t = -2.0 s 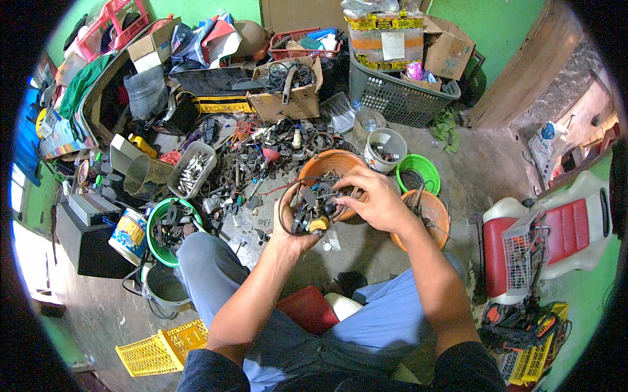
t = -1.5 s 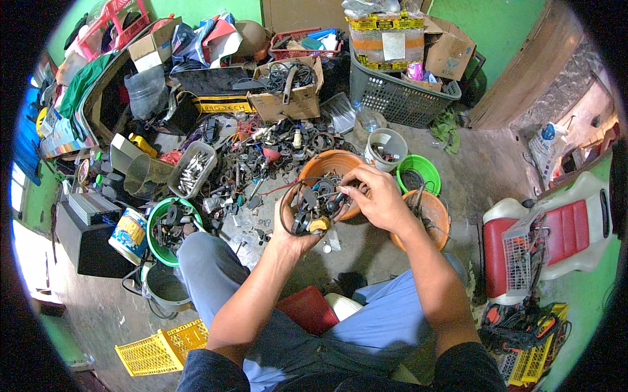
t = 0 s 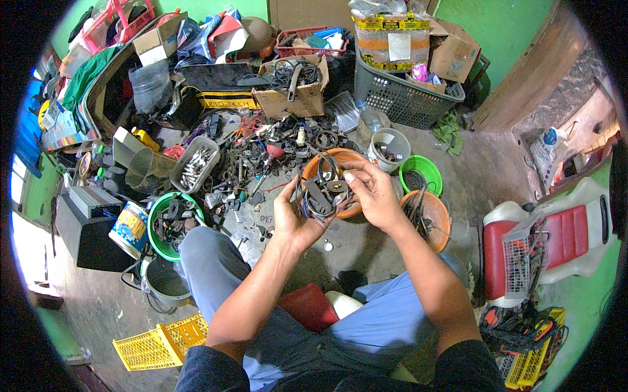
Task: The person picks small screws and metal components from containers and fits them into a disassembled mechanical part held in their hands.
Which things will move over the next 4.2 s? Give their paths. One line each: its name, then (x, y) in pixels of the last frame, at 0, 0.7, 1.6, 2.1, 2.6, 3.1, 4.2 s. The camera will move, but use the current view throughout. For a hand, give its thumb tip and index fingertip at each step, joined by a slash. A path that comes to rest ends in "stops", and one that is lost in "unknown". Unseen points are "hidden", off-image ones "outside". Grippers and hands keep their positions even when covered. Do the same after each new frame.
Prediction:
right hand: (346, 177)/(341, 171) (351, 174)/(342, 169) (352, 175)/(350, 166) (341, 202)/(333, 187) (340, 205)/(327, 195) (337, 205)/(334, 195) (344, 184)/(345, 179)

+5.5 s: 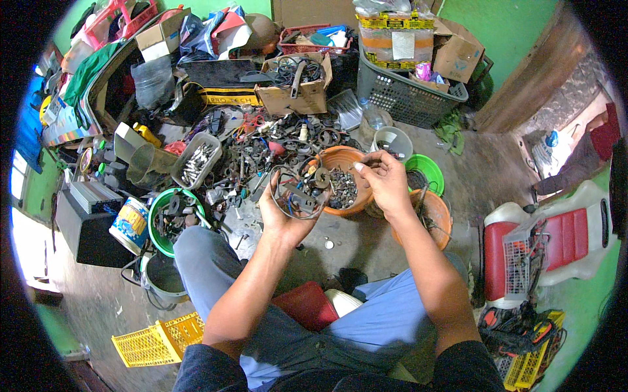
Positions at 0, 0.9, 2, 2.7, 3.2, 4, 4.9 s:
handful of scrap parts and wire loops: (300, 193) (248, 202) (237, 209) (242, 209) (245, 206) (244, 203) (269, 194)
large flat metal washer: hidden hidden hidden hidden hidden (253, 186) (281, 176)
left hand: (278, 173)/(306, 162) (229, 185)/(252, 165) (216, 193)/(235, 179) (227, 188)/(241, 176) (231, 187)/(247, 178) (219, 188)/(240, 170) (246, 179)/(269, 160)
right hand: (357, 165)/(361, 162) (278, 199)/(265, 190) (254, 205)/(246, 197) (254, 201)/(254, 190) (263, 187)/(263, 180) (262, 180)/(266, 164) (334, 158)/(340, 149)

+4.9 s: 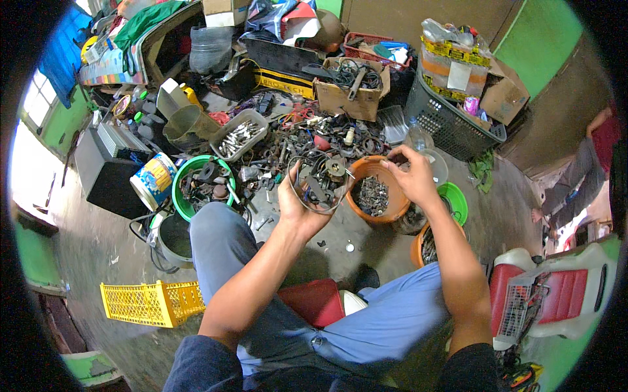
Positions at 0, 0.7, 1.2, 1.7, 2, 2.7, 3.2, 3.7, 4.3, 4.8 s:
handful of scrap parts and wire loops: (320, 182) (338, 185) (338, 193) (337, 195) (337, 196) (337, 196) (336, 199) (335, 191) (334, 189) (340, 191)
large flat metal washer: (336, 169) (351, 172) (351, 176) (347, 178) (348, 179) (348, 180) (363, 174) (368, 173) (366, 175) (376, 175)
left hand: (301, 163)/(328, 151) (323, 159)/(346, 156) (337, 170)/(348, 165) (339, 172)/(348, 165) (341, 173)/(348, 167) (339, 174)/(348, 165) (343, 176)/(351, 164) (342, 175)/(351, 162) (335, 173)/(347, 162) (336, 170)/(348, 163)
right hand: (385, 164)/(392, 158) (372, 174)/(377, 163) (360, 190)/(362, 179) (362, 189)/(361, 181) (361, 188)/(361, 181) (361, 184)/(359, 182) (376, 169)/(375, 172) (380, 168)/(373, 170) (379, 170)/(369, 171) (388, 170)/(377, 171)

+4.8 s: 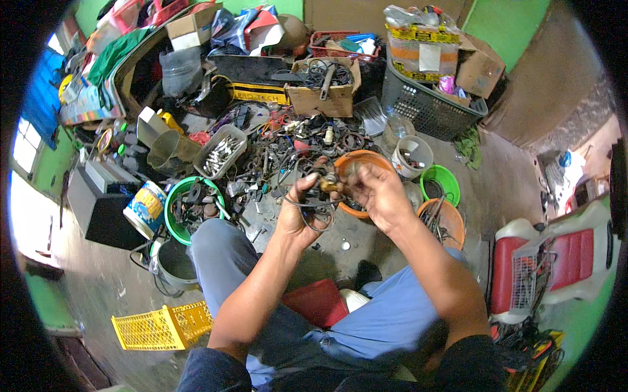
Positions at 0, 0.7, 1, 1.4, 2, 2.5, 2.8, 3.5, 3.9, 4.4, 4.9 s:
handful of scrap parts and wire loops: (318, 193) (367, 201) (375, 209) (365, 207) (360, 202) (354, 199) (352, 201) (366, 203) (354, 193) (316, 189) (274, 199)
large flat metal washer: (353, 171) (422, 181) hidden hidden hidden hidden hidden hidden hidden hidden hidden
small metal nut: hidden hidden hidden hidden hidden (392, 184) (397, 180) (418, 189) hidden hidden hidden
left hand: (310, 174)/(323, 164) (370, 181)/(377, 178) (378, 190)/(385, 191) (368, 188)/(376, 183) (359, 182)/(368, 181) (357, 180)/(368, 177) (357, 179)/(367, 175) (366, 180)/(382, 185) (341, 168)/(367, 171) (299, 165)/(328, 159) (258, 170)/(281, 167)
right hand: (365, 165)/(354, 167) (426, 177)/(426, 179) (421, 198)/(422, 197) (401, 176)/(401, 171) (385, 196)/(388, 187) (398, 185)/(401, 180) (397, 182)/(401, 173) (415, 197)/(418, 193) (391, 164)/(394, 163) (339, 151)/(340, 146) (293, 163)/(289, 157)

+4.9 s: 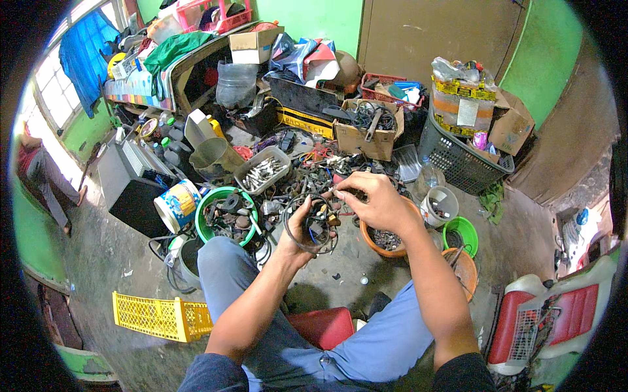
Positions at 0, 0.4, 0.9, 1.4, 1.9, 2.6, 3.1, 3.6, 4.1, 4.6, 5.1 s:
handful of scrap parts and wire loops: (317, 223) (326, 227) (331, 223) (332, 221) (343, 215) (346, 217) (345, 218) (346, 221) (373, 231) (393, 240) (387, 235)
small silver metal fitting: hidden hidden hidden hidden hidden (359, 201) (381, 185) (410, 176) (435, 214) (434, 244) hidden
left hand: (308, 195)/(328, 196) (317, 197)/(338, 203) (320, 198)/(342, 202) (323, 193)/(342, 200) (330, 185)/(350, 188) (340, 192)/(348, 188) (351, 195)/(350, 185) (348, 198)/(351, 187) (372, 209)/(374, 200) (396, 220)/(402, 213) (384, 214)/(397, 210)
right hand: (342, 195)/(339, 189) (342, 229)/(342, 205) (351, 222)/(351, 214) (349, 210)/(349, 204) (356, 203)/(357, 195) (366, 202)/(364, 198) (379, 182)/(377, 192) (408, 178)/(405, 175) (435, 213)/(438, 212) (434, 244)/(437, 241) (424, 210)/(425, 207)

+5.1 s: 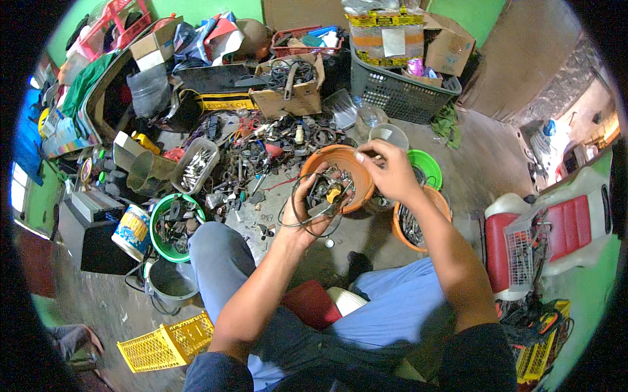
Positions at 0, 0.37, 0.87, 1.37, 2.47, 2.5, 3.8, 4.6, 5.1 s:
handful of scrap parts and wire loops: (323, 197) (312, 198) (314, 195) (315, 192) (357, 194) (357, 194) (318, 200) (306, 187) (296, 181)
small metal fastener: hidden hidden (346, 165) (420, 113) (437, 172) (436, 172) hidden hidden hidden
left hand: (312, 175)/(327, 167) (303, 175)/(316, 166) (302, 174)/(314, 168) (302, 169)/(315, 162) (356, 173)/(364, 172) (354, 172)/(363, 171) (314, 171)/(326, 169) (292, 165)/(305, 158) (272, 163)/(287, 153)
right hand: (358, 158)/(360, 154) (315, 236)/(320, 219) (350, 167)/(352, 166) (420, 116)/(418, 118) (441, 174)/(442, 173) (438, 173)/(438, 172) (323, 225)/(322, 205) (343, 160)/(350, 165) (350, 154)/(354, 162)

